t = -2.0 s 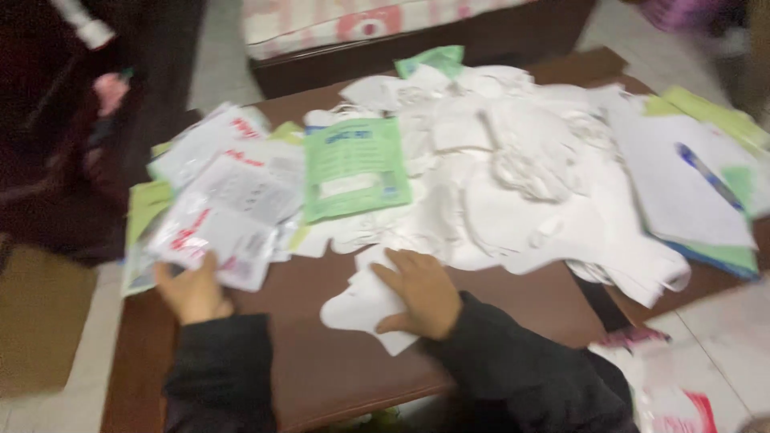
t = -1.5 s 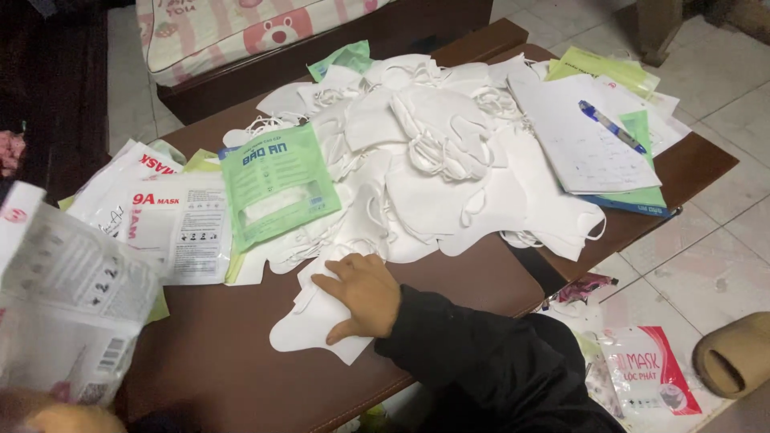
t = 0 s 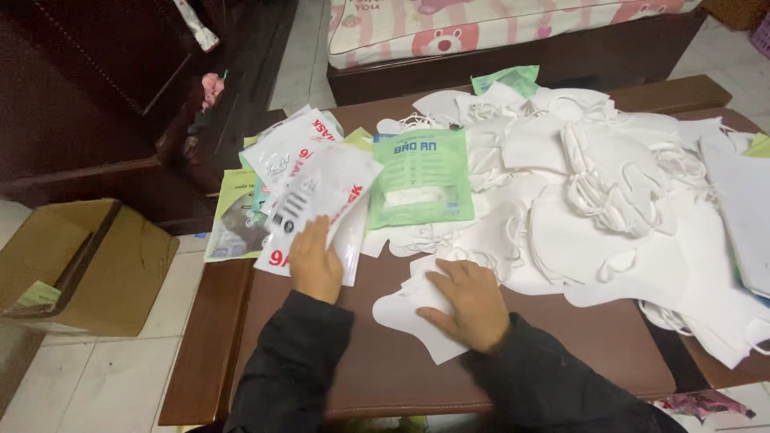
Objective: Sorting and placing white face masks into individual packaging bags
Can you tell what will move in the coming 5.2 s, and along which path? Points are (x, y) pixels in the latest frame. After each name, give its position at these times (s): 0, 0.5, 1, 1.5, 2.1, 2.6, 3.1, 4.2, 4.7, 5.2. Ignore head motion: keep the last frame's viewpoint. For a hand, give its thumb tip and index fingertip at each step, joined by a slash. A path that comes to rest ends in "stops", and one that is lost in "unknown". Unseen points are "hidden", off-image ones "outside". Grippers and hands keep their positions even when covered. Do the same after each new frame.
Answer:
white 9A mask bag: (320, 196) (320, 293) (337, 295) (337, 295) (337, 295) (337, 295) (337, 295) (353, 281) (315, 279) (274, 277)
white 9A mask bag: (331, 247) (331, 247) (331, 247) (322, 208) (331, 169) (330, 177) stops
left hand: (330, 248)/(330, 220) (274, 318)/(280, 307) (288, 268)/(276, 241) (303, 211)/(282, 212) (323, 163)/(267, 132) unknown
right hand: (420, 311)/(427, 276) (428, 295)/(445, 290) (437, 287)/(439, 270) (438, 287)/(438, 270) (437, 289)/(437, 272) (440, 292)/(438, 274) (439, 289)/(438, 273) (431, 285)/(435, 266) stops

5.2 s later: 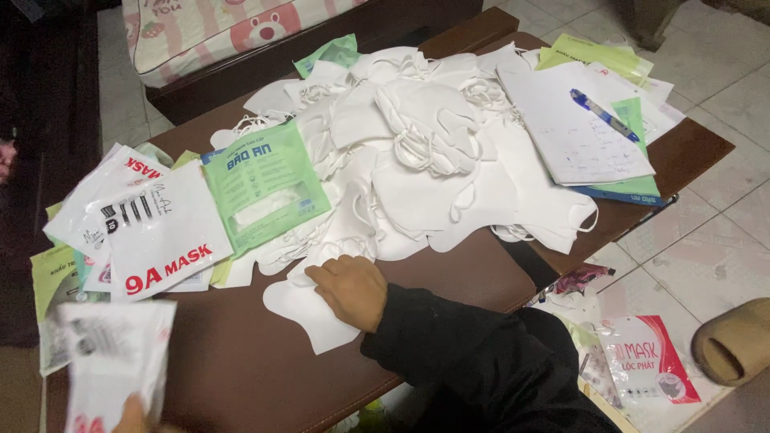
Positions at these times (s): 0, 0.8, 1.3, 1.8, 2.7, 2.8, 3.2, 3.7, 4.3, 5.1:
white 9A mask bag: (117, 367) (134, 341) stops
stack of white face masks: (309, 310) (330, 315) (329, 266) (296, 258) (282, 263) (279, 260) (279, 261) (283, 255) (301, 260) (285, 242)
white folded face masks: hidden hidden (320, 298) (320, 298) (353, 289) (351, 287) (351, 297) (337, 235) (318, 231) hidden
left hand: (153, 414)/(149, 381) (335, 288)/(337, 265) (304, 249)/(306, 228) (246, 238)/(249, 226) (242, 240)/(220, 219) (239, 240)/(216, 219) (237, 243)/(213, 220) (253, 249)/(234, 216) (264, 236)/(270, 216) (243, 232)/(227, 214)
right hand: (318, 287)/(309, 271) (322, 262)/(320, 233) (490, 343)/(490, 331) (384, 237)/(378, 219) (371, 245)/(367, 237) (368, 250)/(366, 237) (354, 285)/(341, 251) (365, 231)/(368, 210) (357, 227)/(345, 223) (403, 205)/(392, 213)

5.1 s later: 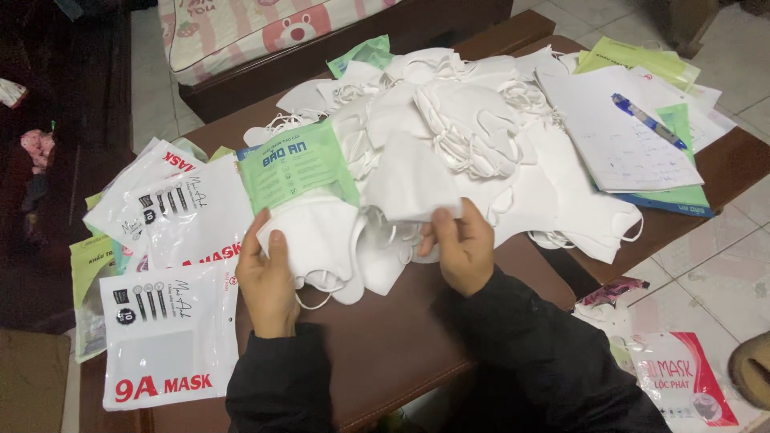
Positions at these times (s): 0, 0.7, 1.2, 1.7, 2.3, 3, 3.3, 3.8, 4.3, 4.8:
stack of white face masks: (315, 244) (320, 256) (314, 255) (306, 255) (305, 254) (304, 253) (301, 254) (280, 246) (325, 258) (304, 255)
white face mask: (409, 180) (383, 250) (375, 255) (374, 267) (380, 270) (381, 268) (385, 286) (381, 260) (346, 254) hidden
left hand: (275, 233)/(260, 214) (293, 240)/(265, 208) (276, 240)/(273, 228) (267, 242)/(264, 229) (263, 243)/(260, 230) (263, 244)/(259, 228) (262, 244)/(257, 229) (248, 246)/(239, 228) (319, 245)/(290, 221) (269, 242)/(261, 227)
right hand: (439, 212)/(426, 219) (384, 249)/(386, 233) (383, 264)/(382, 257) (368, 280)/(363, 253) (380, 278)/(378, 257) (378, 294)/(390, 279) (373, 288)/(370, 243) (397, 231)/(399, 223) (389, 237)/(389, 219) (400, 251)/(401, 230)

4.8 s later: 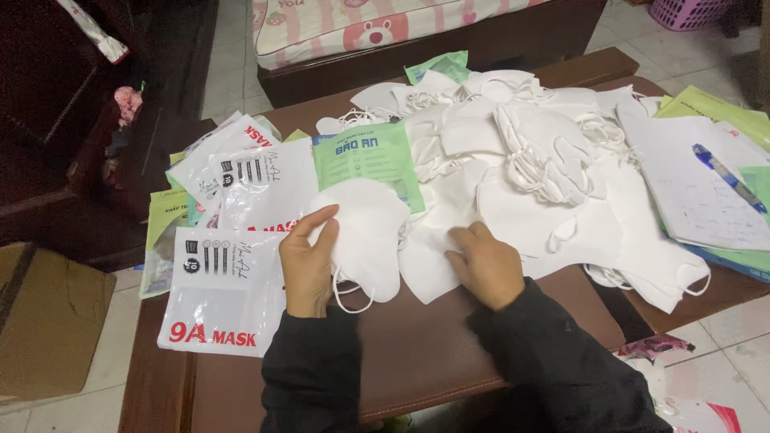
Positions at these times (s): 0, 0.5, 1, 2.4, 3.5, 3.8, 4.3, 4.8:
stack of white face masks: (363, 241) (378, 235) (382, 233) (405, 260) stops
white face mask: (430, 262) (429, 221) (406, 226) hidden hidden hidden hidden hidden
white face mask: hidden hidden (491, 224) (435, 296) hidden hidden hidden hidden
white face mask: hidden hidden hidden hidden (508, 217) (508, 214) (505, 216) (477, 274)
left hand: (335, 223)/(331, 207) (375, 231)/(363, 204) (353, 224)/(351, 202) (371, 219)/(397, 226) (382, 229)/(381, 232) stops
right hand: (452, 256)/(455, 236) (459, 238)/(460, 234) (474, 245)/(488, 214) (465, 248)/(458, 245) (502, 256)/(500, 228) (500, 255)/(494, 231) (509, 261)/(500, 231) (506, 231)/(502, 202)

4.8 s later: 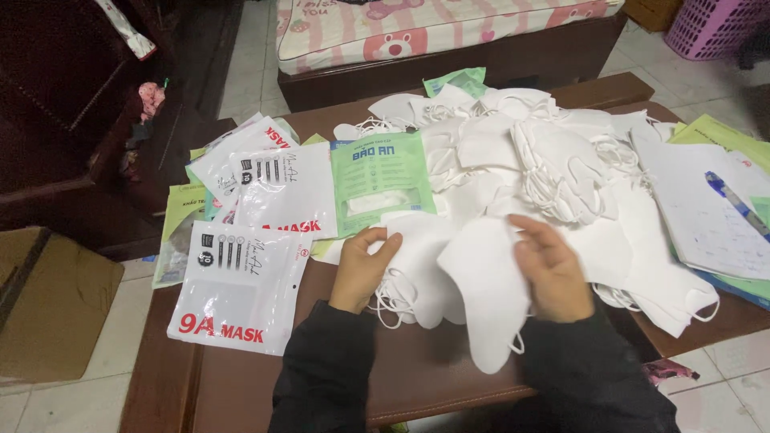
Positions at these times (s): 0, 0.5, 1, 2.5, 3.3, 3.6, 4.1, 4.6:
stack of white face masks: (417, 267) (429, 273) (427, 270) (430, 275) (441, 275) (438, 275) (406, 256) (403, 256)
white face mask: (487, 286) (431, 266) hidden hidden hidden hidden hidden hidden
white face mask: hidden (527, 225) (530, 227) (433, 281) hidden hidden hidden hidden
left hand: (397, 234)/(397, 236) (409, 242)/(402, 240) (397, 238)/(393, 237) (409, 238)/(412, 242) (406, 235)/(419, 233) (420, 251)/(408, 209) (370, 229)/(371, 218) (373, 230)/(377, 221)
right hand: (518, 246)/(515, 217) (478, 258)/(484, 233) (516, 256)/(511, 239) (450, 267)/(462, 244) (481, 245)/(484, 244) (481, 241)/(489, 236) (478, 242)/(479, 223) (567, 224)/(573, 204)

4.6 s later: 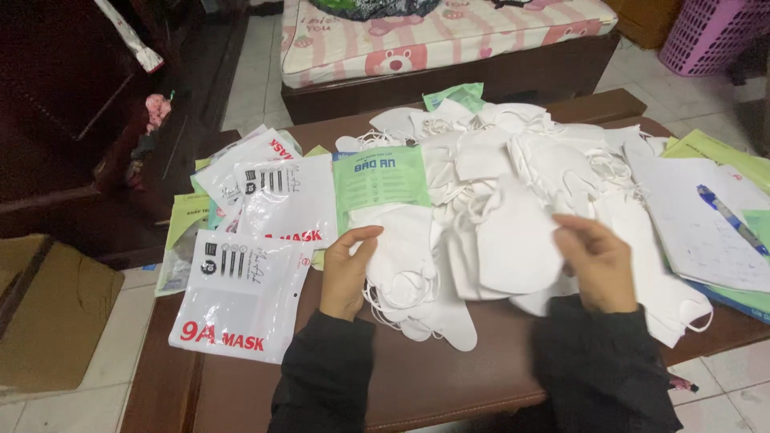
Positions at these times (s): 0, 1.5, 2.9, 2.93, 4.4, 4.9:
stack of white face masks: (403, 265) (437, 297) (404, 265) (403, 264) (433, 312) (422, 292)
bunch of white face masks: (511, 241) (485, 199) stops
white face mask: hidden hidden (479, 286) (478, 286) (439, 304) hidden
left hand: (374, 239)/(378, 230) (423, 267)/(421, 258) (382, 245)/(382, 232) (381, 245)/(382, 231) (438, 285)/(436, 282) (414, 260)/(408, 260)
right hand: (563, 234)/(569, 214) (496, 255)/(500, 238) (511, 278)/(517, 261) (510, 281)/(517, 262) (454, 283)/(451, 271) (472, 274)/(484, 250)

